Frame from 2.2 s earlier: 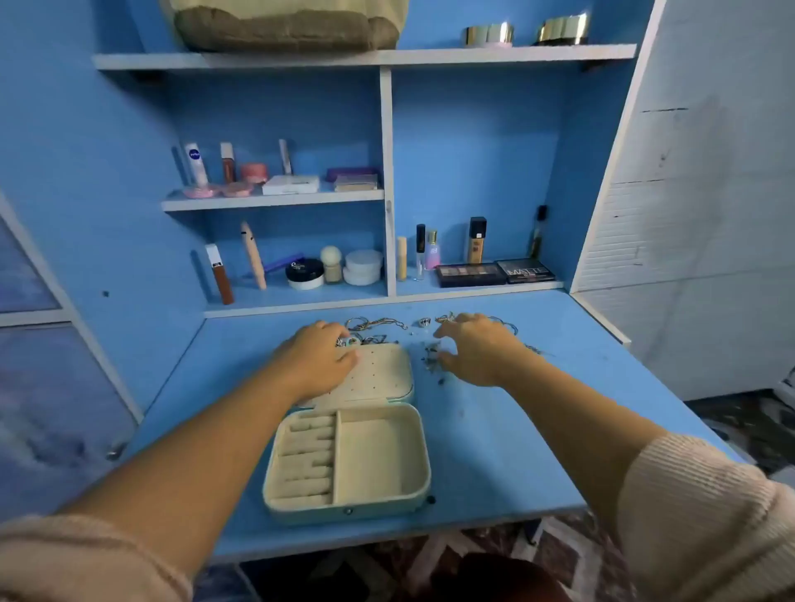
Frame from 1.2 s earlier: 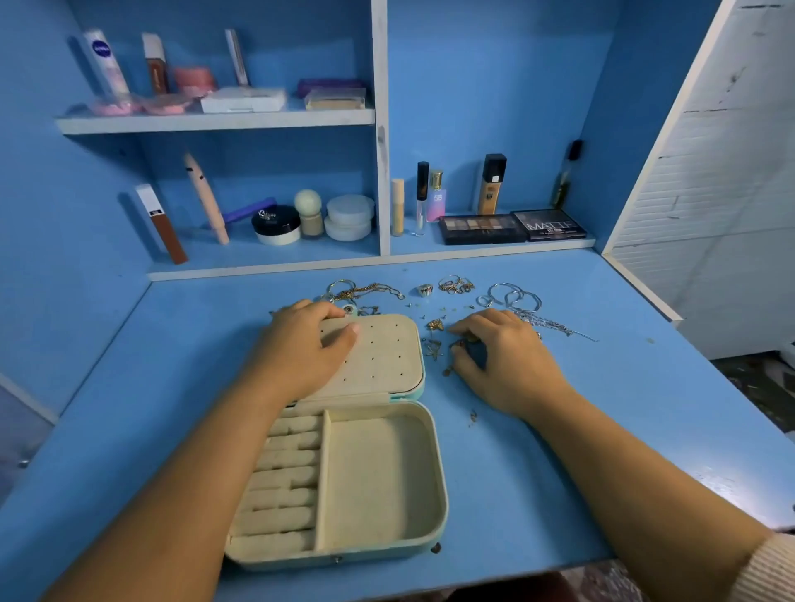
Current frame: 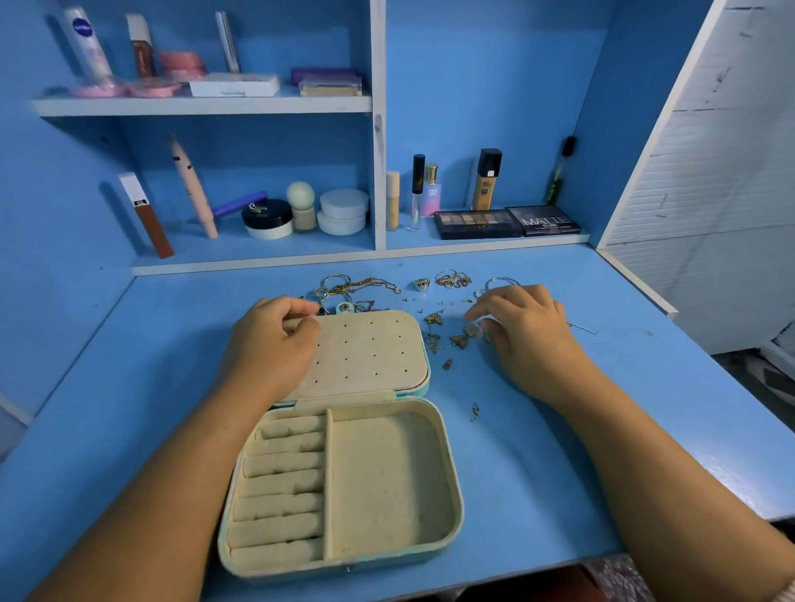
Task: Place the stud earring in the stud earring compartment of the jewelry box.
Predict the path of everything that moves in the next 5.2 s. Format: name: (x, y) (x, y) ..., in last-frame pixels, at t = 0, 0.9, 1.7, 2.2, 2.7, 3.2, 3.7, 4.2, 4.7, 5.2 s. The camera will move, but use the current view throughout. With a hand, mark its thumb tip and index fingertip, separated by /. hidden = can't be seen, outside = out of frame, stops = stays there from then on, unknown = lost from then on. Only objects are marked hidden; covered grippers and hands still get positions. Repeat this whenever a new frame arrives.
teal jewelry box with cream lining: (345, 434) (345, 427) (318, 397) (362, 429) (366, 436) (378, 427) (377, 418) (376, 416) (381, 420) (376, 426)
left hand: (306, 313)/(318, 304) (302, 300)/(316, 301) (240, 349)/(214, 349) (260, 345)/(264, 334) (269, 291)/(304, 320) (298, 331)/(307, 318) (314, 335)/(310, 315) (301, 340)/(306, 317) (403, 377)/(402, 357) (387, 365)/(388, 347)
right hand: (488, 321)/(469, 316) (389, 314)/(391, 275) (435, 257)/(444, 282) (452, 374)/(464, 396) (353, 486)/(352, 432) (509, 323)/(497, 308) (472, 333)/(464, 326) (451, 319)/(444, 324) (460, 245)/(456, 258) (416, 347)/(416, 352)

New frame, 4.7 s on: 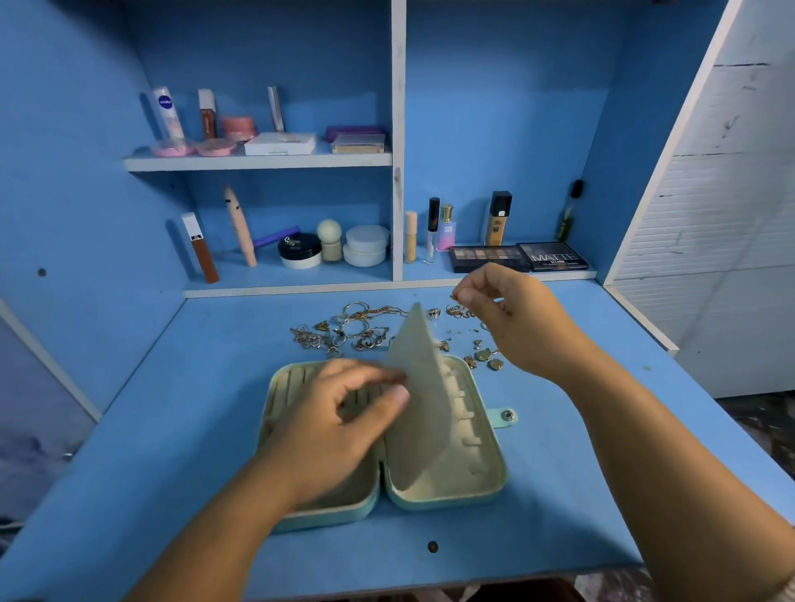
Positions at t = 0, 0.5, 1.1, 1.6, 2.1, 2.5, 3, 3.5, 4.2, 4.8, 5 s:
small gold stud earring: (455, 297) hidden hidden hidden (377, 373) (400, 369) (421, 362) (397, 359) (413, 342) (428, 326) (431, 327)
left hand: (403, 395)/(406, 378) (393, 385)/(395, 370) (437, 382)/(445, 372) (412, 361)/(413, 367) (403, 385)/(380, 366) (393, 376)/(402, 368) (419, 372)/(422, 353) (395, 366)/(399, 356) (393, 363)/(397, 352) (426, 329)/(430, 319) (428, 332)/(434, 319)
right hand: (460, 284)/(456, 295) (421, 371)/(421, 375) (460, 375)/(457, 348) (455, 368)/(459, 345) (440, 373)/(460, 351) (408, 376)/(405, 366) (423, 366)/(423, 372) (452, 368)/(451, 360) (459, 330)/(455, 337) (447, 351)/(434, 336) (446, 356)/(436, 336)

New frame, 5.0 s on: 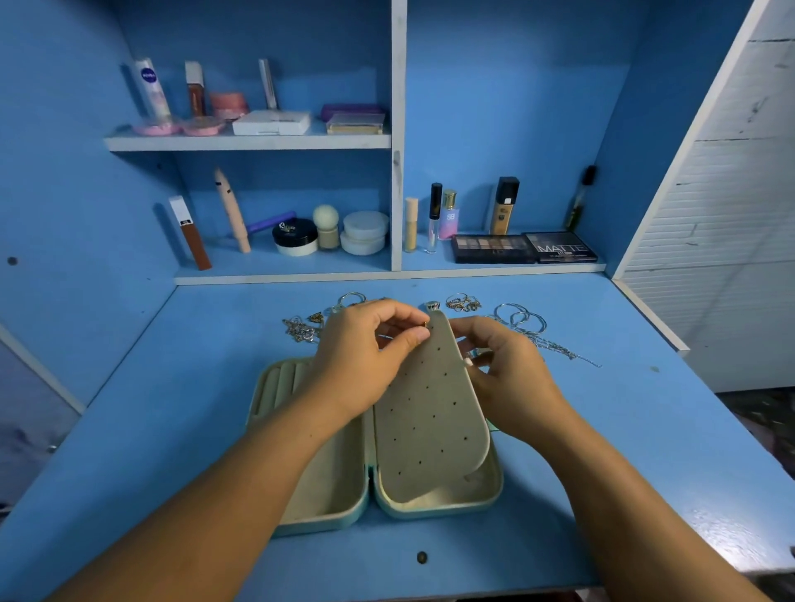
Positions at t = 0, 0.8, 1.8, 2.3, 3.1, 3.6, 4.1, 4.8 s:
teal jewelry box with cream lining: (376, 428) (376, 429) (370, 433) (367, 431) (358, 432) stops
left hand: (424, 330)/(430, 316) (417, 306)/(413, 324) (328, 320)/(351, 344) (324, 321)/(346, 349) (329, 326)/(338, 342) (318, 327)/(342, 334) (336, 327)/(341, 338) (323, 325)/(340, 336)
right hand: (442, 356)/(432, 335) (415, 339)/(409, 319) (463, 357)/(444, 346) (447, 327)/(444, 325) (348, 313)/(343, 314) (348, 312)/(342, 315) (345, 315)/(337, 315) (358, 331)/(342, 313)

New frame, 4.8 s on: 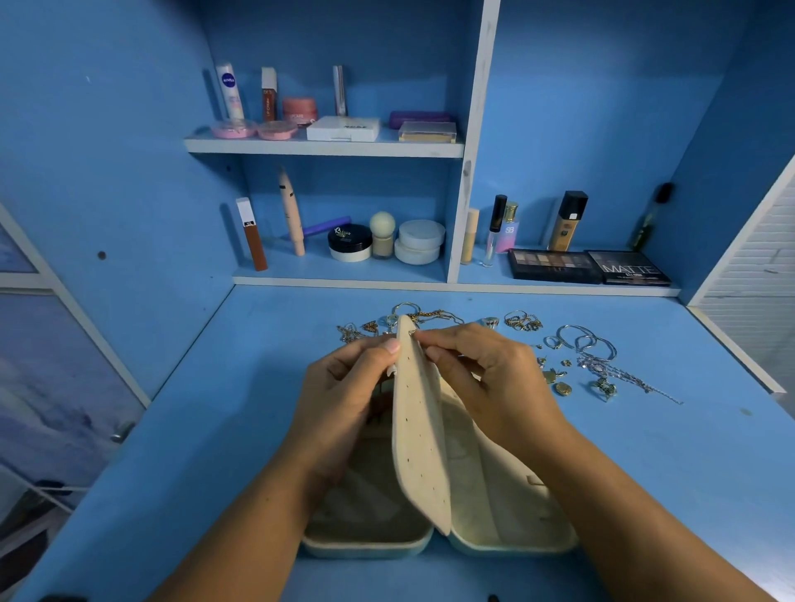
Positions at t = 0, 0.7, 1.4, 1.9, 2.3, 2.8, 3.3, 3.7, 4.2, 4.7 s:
ornate gold stud earring: (502, 361) (502, 361) (502, 361) (502, 361) (502, 361) (502, 361) (500, 363) (502, 363) (511, 355) (493, 418)
left hand: (399, 340)/(413, 352) (400, 343)/(414, 351) (431, 364)/(455, 340) (468, 429)/(456, 365) (470, 433)/(461, 373) (465, 420)/(465, 355) (466, 421)/(464, 354) (466, 424)/(463, 356) (465, 417)/(461, 355) (464, 419)/(453, 356)
right hand: (431, 347)/(414, 328) (431, 355)/(416, 329) (477, 324)/(445, 341) (537, 398)/(545, 415) (539, 406)/(535, 410) (548, 368)/(542, 373) (500, 360)/(489, 358) (501, 362)/(502, 360) (518, 344)/(501, 340) (500, 408)/(492, 414)

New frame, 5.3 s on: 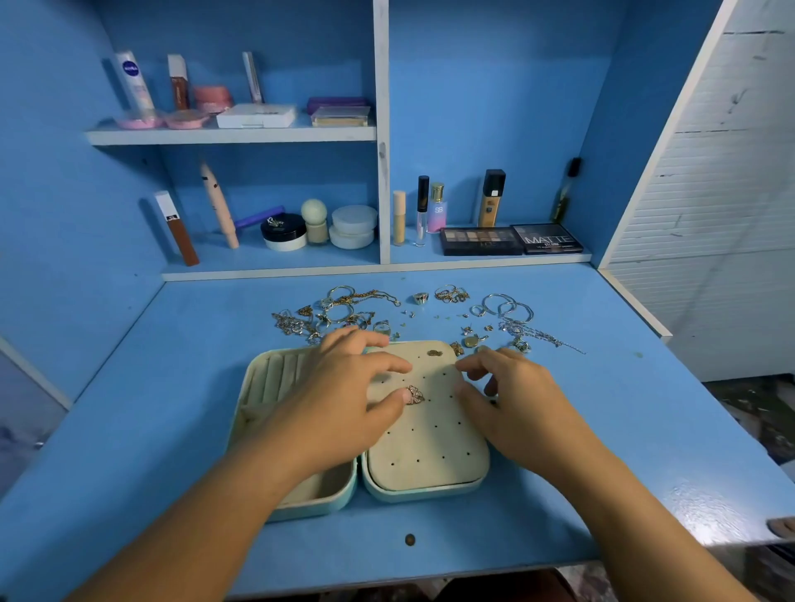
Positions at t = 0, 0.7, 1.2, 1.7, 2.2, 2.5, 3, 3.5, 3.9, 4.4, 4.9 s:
ornate gold stud earring: (414, 395) (412, 382) (412, 374) (406, 373) (408, 374) (410, 372) (399, 372) (391, 395) (393, 400) stops
left hand: (410, 387)/(416, 358) (404, 379)/(419, 378) (404, 377)/(415, 380) (396, 379)/(395, 367) (401, 380)/(406, 371) (409, 372)/(405, 365) (397, 364)/(401, 356) (403, 378)/(382, 359) (393, 383)/(378, 368) (395, 388)/(393, 383) (394, 392)/(395, 389)
right hand: (459, 376)/(452, 360) (422, 388)/(418, 383) (419, 379)/(421, 380) (420, 379)/(418, 379) (416, 382)/(419, 381) (411, 381)/(417, 389) (411, 379)/(416, 377) (414, 377)/(390, 368) (406, 389)/(400, 383) (402, 398)/(411, 398) (410, 391)/(409, 393)

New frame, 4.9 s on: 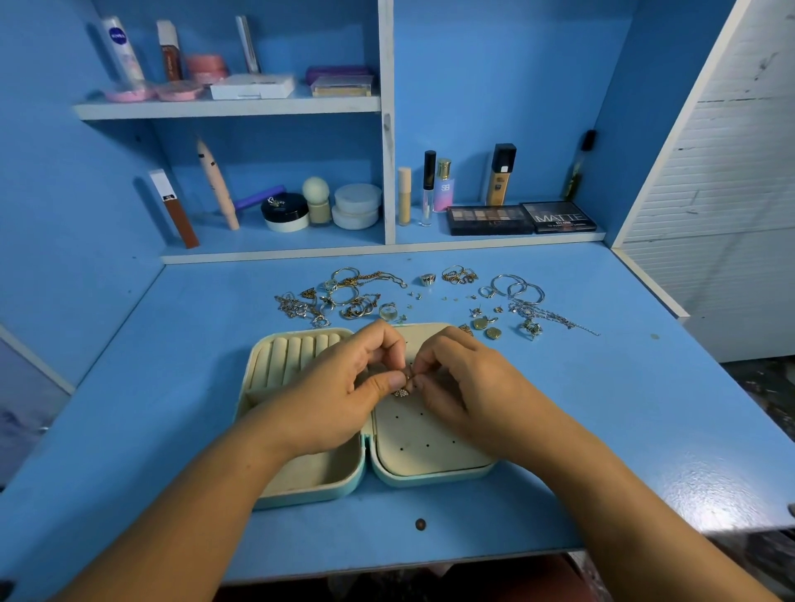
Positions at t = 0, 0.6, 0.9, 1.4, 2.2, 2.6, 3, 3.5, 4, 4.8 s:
ornate gold stud earring: (405, 386) (415, 379) (413, 357) (410, 355) (425, 349) (434, 355) (441, 357) (444, 357) (443, 364) (447, 364)
left hand: (402, 376)/(404, 372) (412, 374)/(416, 373) (410, 343)/(411, 353) (407, 341)/(412, 346) (424, 334)/(434, 338) (438, 341)/(448, 344) (444, 345)/(448, 350) (443, 350)/(445, 356) (451, 357)/(447, 355) (450, 359)/(461, 353)
right hand: (418, 375)/(418, 377) (423, 372)/(425, 376) (472, 320)/(458, 296) (463, 313)/(443, 319) (472, 318)/(440, 320) (470, 326)/(442, 323) (468, 328)/(442, 323) (469, 331)/(443, 327) (472, 333)/(446, 326) (475, 340)/(450, 330)

